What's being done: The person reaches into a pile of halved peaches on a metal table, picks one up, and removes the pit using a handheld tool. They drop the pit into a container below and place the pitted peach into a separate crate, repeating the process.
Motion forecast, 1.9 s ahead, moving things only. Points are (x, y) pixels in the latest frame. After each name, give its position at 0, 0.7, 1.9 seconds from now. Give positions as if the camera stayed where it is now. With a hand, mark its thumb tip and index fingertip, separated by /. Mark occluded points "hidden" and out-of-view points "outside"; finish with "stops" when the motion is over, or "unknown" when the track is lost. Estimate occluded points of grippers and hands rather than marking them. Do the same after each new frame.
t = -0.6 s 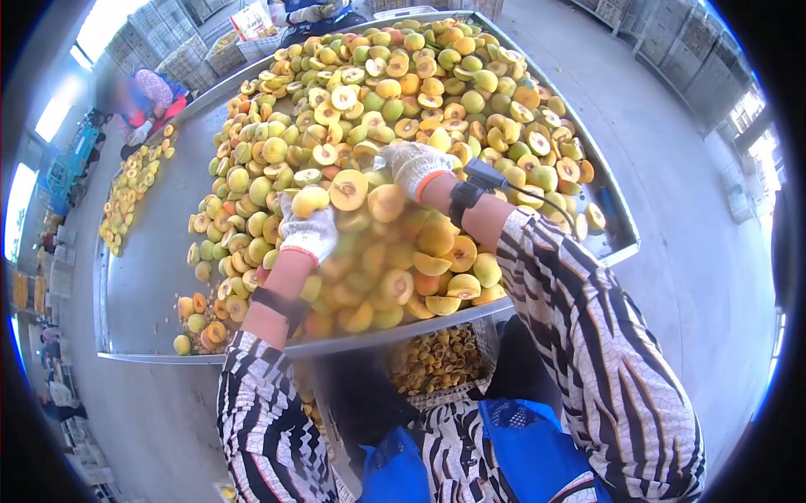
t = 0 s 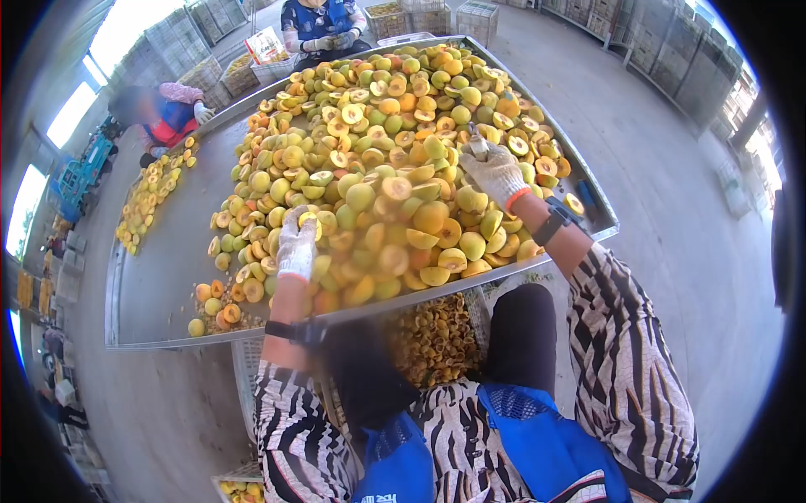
yellow peach half: (309, 225) (350, 324) (369, 353)
metal pitting tool: (477, 143) (415, 337) (388, 361)
left hand: (310, 217)/(305, 206) (319, 304)/(349, 302) (342, 338)/(362, 333)
right hand: (462, 158)/(465, 154) (406, 360)/(417, 339) (394, 378)/(397, 358)

